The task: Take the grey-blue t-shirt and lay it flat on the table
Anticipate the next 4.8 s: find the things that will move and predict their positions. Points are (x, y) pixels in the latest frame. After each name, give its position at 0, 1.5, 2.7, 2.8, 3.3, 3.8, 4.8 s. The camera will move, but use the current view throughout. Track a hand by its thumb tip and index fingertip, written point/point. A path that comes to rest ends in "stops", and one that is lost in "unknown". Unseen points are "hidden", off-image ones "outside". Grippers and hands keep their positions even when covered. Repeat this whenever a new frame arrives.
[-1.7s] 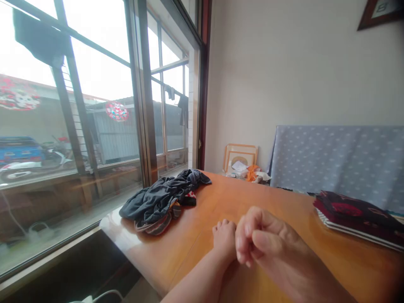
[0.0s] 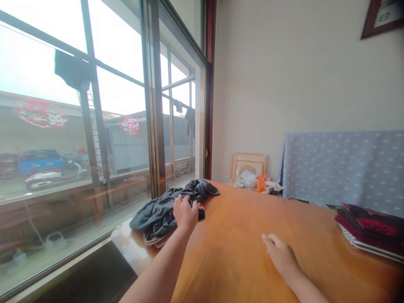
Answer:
grey-blue t-shirt: (206, 188) hidden (222, 198) (225, 202) (243, 223) (248, 242) (247, 235)
right hand: (264, 236)/(270, 250) (264, 235)/(268, 248) (263, 234)/(268, 248) (264, 233)/(268, 248) (268, 232)/(267, 243) (261, 235)/(262, 243) (281, 224)/(280, 233)

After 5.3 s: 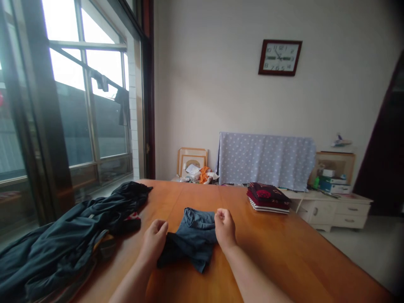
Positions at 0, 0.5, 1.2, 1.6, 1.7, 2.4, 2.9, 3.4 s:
grey-blue t-shirt: (191, 238) (193, 245) (191, 241) (193, 234) (193, 235) (179, 232) (182, 231) (184, 240)
left hand: (168, 223)/(168, 228) (181, 238)/(179, 238) (170, 221)/(168, 221) (200, 271)/(202, 251) (196, 259)/(199, 255) (168, 219)/(177, 218) (163, 219)/(171, 214) (146, 219)/(148, 219)
right hand: (217, 216)/(217, 212) (199, 228)/(201, 232) (223, 212)/(225, 208) (214, 221)/(217, 215) (215, 221)/(216, 216) (190, 236)/(192, 241) (206, 219)/(205, 222) (220, 212)/(221, 214)

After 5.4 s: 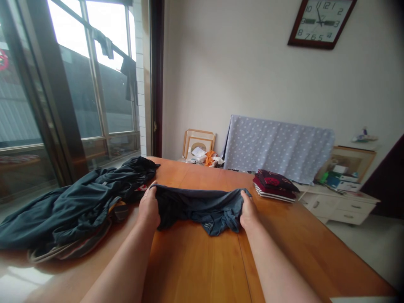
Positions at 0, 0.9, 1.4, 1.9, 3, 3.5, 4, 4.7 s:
grey-blue t-shirt: (199, 208) (198, 209) (193, 216) (202, 212) (201, 213) (200, 214) (200, 214) (203, 214)
left hand: (158, 187)/(158, 183) (177, 195)/(176, 196) (179, 189)/(190, 191) (172, 192)/(173, 190) (195, 204)/(192, 214) (198, 204)/(194, 209) (185, 193)/(185, 199) (173, 194)/(167, 188)
right hand: (242, 192)/(240, 192) (217, 201)/(216, 198) (197, 213)/(200, 215) (230, 193)/(227, 199) (216, 196)/(214, 202) (204, 204)/(201, 209) (216, 197)/(215, 201) (237, 194)/(240, 188)

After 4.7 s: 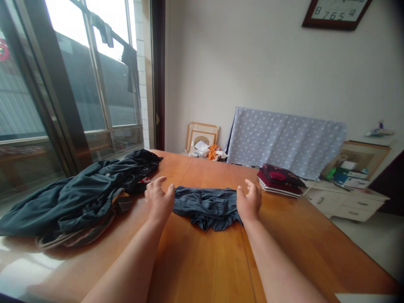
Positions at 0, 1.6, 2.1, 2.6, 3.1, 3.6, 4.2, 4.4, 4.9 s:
left hand: (175, 187)/(169, 181) (155, 184)/(155, 182) (200, 205)/(200, 203) (191, 192)/(191, 192) (164, 184)/(164, 183) (171, 185)/(163, 179) (189, 192)/(190, 193) (171, 181)/(171, 183) (172, 184)/(167, 180)
right hand: (240, 188)/(244, 182) (247, 184)/(243, 190) (212, 202)/(214, 200) (226, 186)/(223, 190) (240, 183)/(237, 187) (248, 185)/(251, 182) (222, 198)/(221, 194) (239, 187)/(240, 186) (250, 186)/(252, 183)

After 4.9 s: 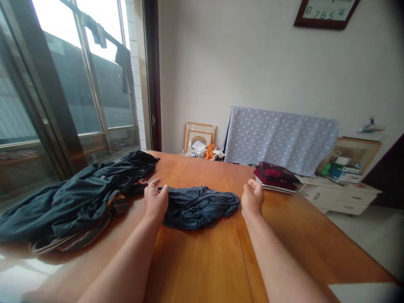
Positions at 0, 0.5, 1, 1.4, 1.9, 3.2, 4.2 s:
grey-blue t-shirt: (199, 207) (191, 207) (191, 206) (197, 208) (196, 210) (195, 210) (193, 208)
left hand: (168, 185)/(163, 181) (179, 188)/(179, 191) (155, 181)/(157, 179) (179, 185)/(171, 186) (186, 191)/(187, 194) (177, 183)/(179, 186) (186, 189)/(194, 189)
right hand: (245, 184)/(247, 181) (206, 206)/(209, 205) (221, 190)/(221, 191) (225, 184)/(223, 184) (214, 189)/(213, 187) (216, 186)/(216, 192) (201, 199)/(202, 201)

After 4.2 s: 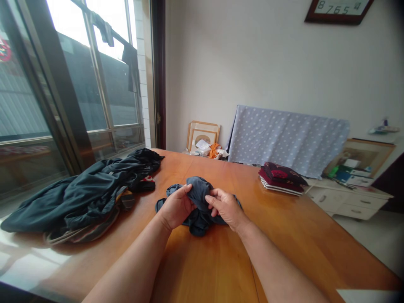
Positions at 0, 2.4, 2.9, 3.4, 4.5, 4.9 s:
grey-blue t-shirt: (199, 205) (201, 208) (214, 210) (216, 217) (223, 218) (224, 224)
left hand: (193, 186)/(200, 187) (183, 179)/(187, 185) (184, 183)/(181, 185) (194, 201)/(196, 195) (202, 202)/(203, 202) (209, 203)/(209, 211)
right hand: (208, 197)/(208, 199) (208, 197)/(204, 195) (268, 166)/(261, 167) (248, 197)/(252, 187) (272, 198)/(279, 187) (237, 204)/(234, 198)

